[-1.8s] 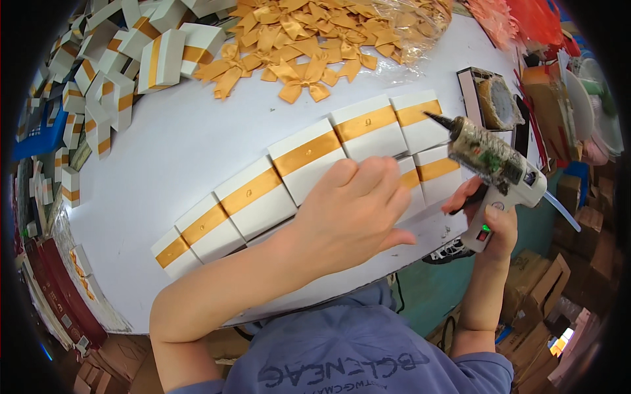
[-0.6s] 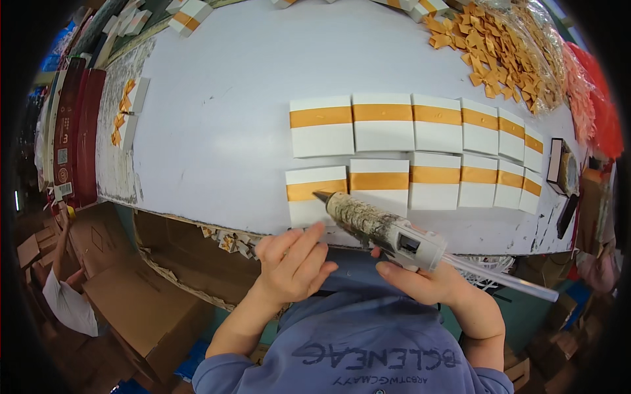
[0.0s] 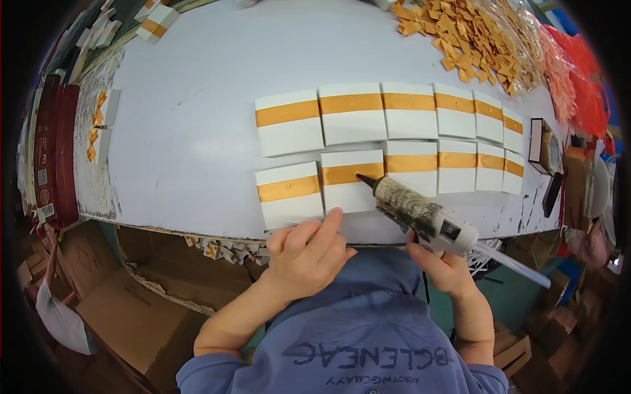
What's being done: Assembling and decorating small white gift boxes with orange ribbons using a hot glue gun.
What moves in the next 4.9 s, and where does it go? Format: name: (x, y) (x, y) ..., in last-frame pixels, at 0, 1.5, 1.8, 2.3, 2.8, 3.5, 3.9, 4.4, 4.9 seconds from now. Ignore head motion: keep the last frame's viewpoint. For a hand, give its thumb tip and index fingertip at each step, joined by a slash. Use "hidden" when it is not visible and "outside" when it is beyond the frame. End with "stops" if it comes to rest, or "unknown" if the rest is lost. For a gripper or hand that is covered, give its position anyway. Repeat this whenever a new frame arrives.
hot glue gun: (426, 217) (520, 220) (527, 219) (567, 178) (561, 164) stops
orange ribbon bow: hidden hidden hidden hidden hidden (322, 29) (287, 83) (291, 117) (287, 124)
left hand: (346, 250)/(336, 239) (448, 228)/(460, 209) (469, 227)/(483, 206) (470, 248)/(484, 232) (406, 240)/(409, 243) (329, 45)/(319, 17) (272, 90)/(263, 67) (274, 131)/(281, 110) (258, 145)/(288, 119)
right hand: (410, 256)/(407, 235) (508, 244)/(492, 230) (508, 235)/(502, 224) (559, 183)/(551, 178) (532, 155)/(543, 153) (336, 23)/(338, 37) (303, 74)/(311, 80) (307, 112)/(323, 114) (406, 35)/(414, 36)

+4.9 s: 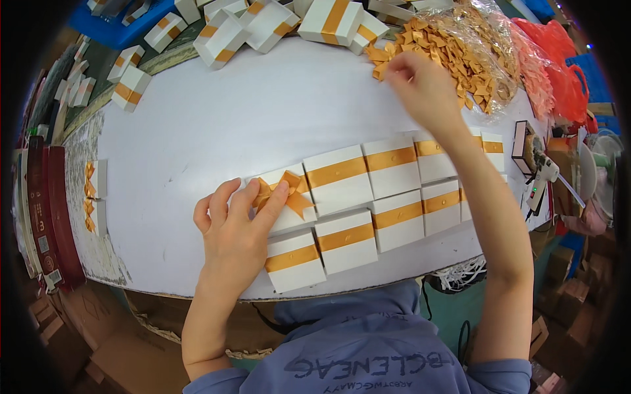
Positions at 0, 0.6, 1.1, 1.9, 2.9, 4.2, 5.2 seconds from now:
orange ribbon bow: (279, 192) (263, 189) stops
orange ribbon bow: hidden (370, 77) (350, 139) (340, 172) hidden (366, 170) (366, 170)
orange ribbon bow: hidden hidden (367, 101) (367, 101) (405, 155) (411, 161) (411, 161)
orange ribbon bow: hidden hidden (388, 83) (388, 83) (388, 83) (405, 81) (440, 146)
left hand: (255, 215)/(279, 188) (358, 76)/(344, 65) (319, 143)/(330, 117) (315, 197)/(332, 170) (377, 159)/(387, 139) (397, 85)/(376, 78) (415, 156)/(428, 137)
right hand: (384, 77)/(392, 75) (382, 81)/(384, 68) (355, 120)/(358, 125) (361, 130)/(373, 129) (403, 142)/(408, 148) (404, 100)/(406, 100) (439, 140)/(445, 145)

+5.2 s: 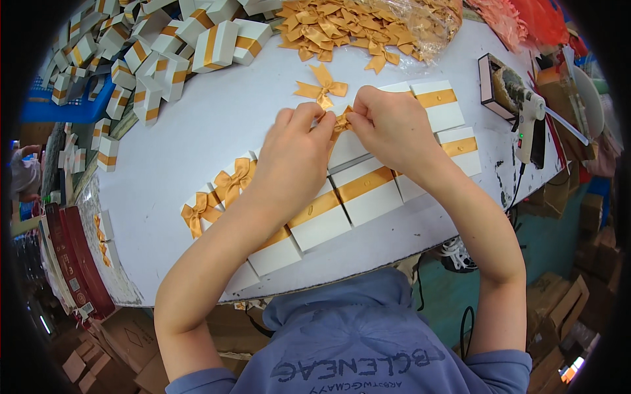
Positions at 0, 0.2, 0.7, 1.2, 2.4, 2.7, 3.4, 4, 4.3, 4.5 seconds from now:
orange ribbon bow: (340, 122) (341, 122) (359, 126) stops
orange ribbon bow: (322, 90) (322, 90) (316, 75) (379, 88) (389, 104) stops
orange ribbon bow: (380, 57) (380, 57) (380, 57) (380, 57) (376, 58) (390, 53) (434, 98) (440, 98) stops
orange ribbon bow: hidden hidden hidden hidden hidden hidden hidden (359, 41) (311, 46) (253, 93)
left hand: (326, 142)/(335, 116) (318, 148)/(337, 120) (299, 118)/(312, 76) (371, 89)/(351, 79) (375, 100)/(380, 82) (377, 47)/(362, 43) (422, 110)/(426, 95) (409, 123)/(424, 110) (314, 110)/(301, 98) (251, 109)/(235, 117)
right hand: (354, 114)/(366, 115) (357, 107)/(367, 106) (332, 92)/(342, 91) (386, 81)/(382, 88) (395, 61)/(394, 57) (406, 68)/(412, 52) (437, 91)/(442, 96) (369, 47)/(374, 43) (325, 67)/(336, 64) (266, 127)/(282, 124)

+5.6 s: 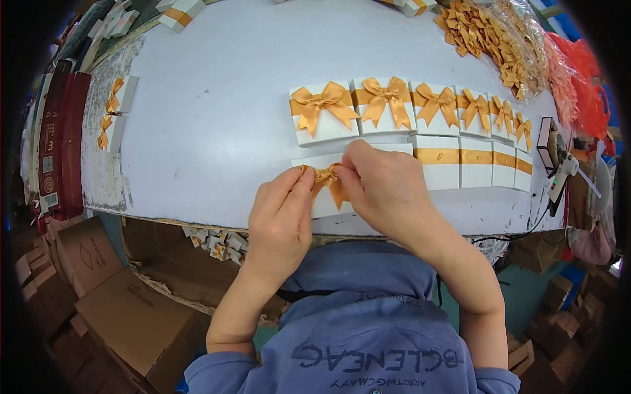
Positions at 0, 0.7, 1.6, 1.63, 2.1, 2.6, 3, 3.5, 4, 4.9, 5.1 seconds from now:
orange ribbon bow: (324, 176) (323, 184) (346, 177) stops
orange ribbon bow: hidden hidden (420, 39) (422, 46) (385, 165) (380, 167) (387, 170) (359, 162) stops
orange ribbon bow: hidden hidden hidden hidden (420, 65) (420, 65) (408, 63) (439, 77) (457, 142) (443, 160) (445, 160)
left hand: (305, 193)/(310, 171) (291, 208)/(316, 180) (406, 30)/(387, 15) (412, 41)/(393, 24) (365, 176)/(377, 159) (362, 185)/(372, 162) (361, 189)/(384, 162) (406, 81)/(401, 42) (434, 139)/(434, 132) (414, 174)/(434, 151) (416, 175)/(440, 152)
right hand: (341, 169)/(354, 170) (463, 38)/(469, 34) (442, 38)/(439, 39) (437, 41)/(431, 42) (399, 161)/(411, 166) (395, 162)/(408, 162) (423, 73)/(422, 68) (445, 84)/(440, 84) (458, 130)/(456, 136) (450, 85)/(451, 85) (414, 37)/(415, 36)

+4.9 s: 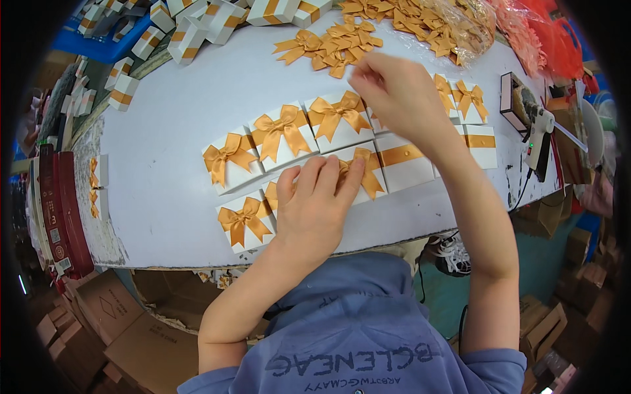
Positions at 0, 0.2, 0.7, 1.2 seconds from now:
orange ribbon bow: (299, 46) (299, 45) (317, 69) (408, 152)
left hand: (337, 191)/(352, 162) (338, 192)/(356, 162) (297, 66)/(283, 67) (387, 163)/(395, 142)
right hand: (355, 85)/(360, 84) (317, 46)/(320, 44) (344, 78)/(345, 57) (414, 138)/(421, 144)

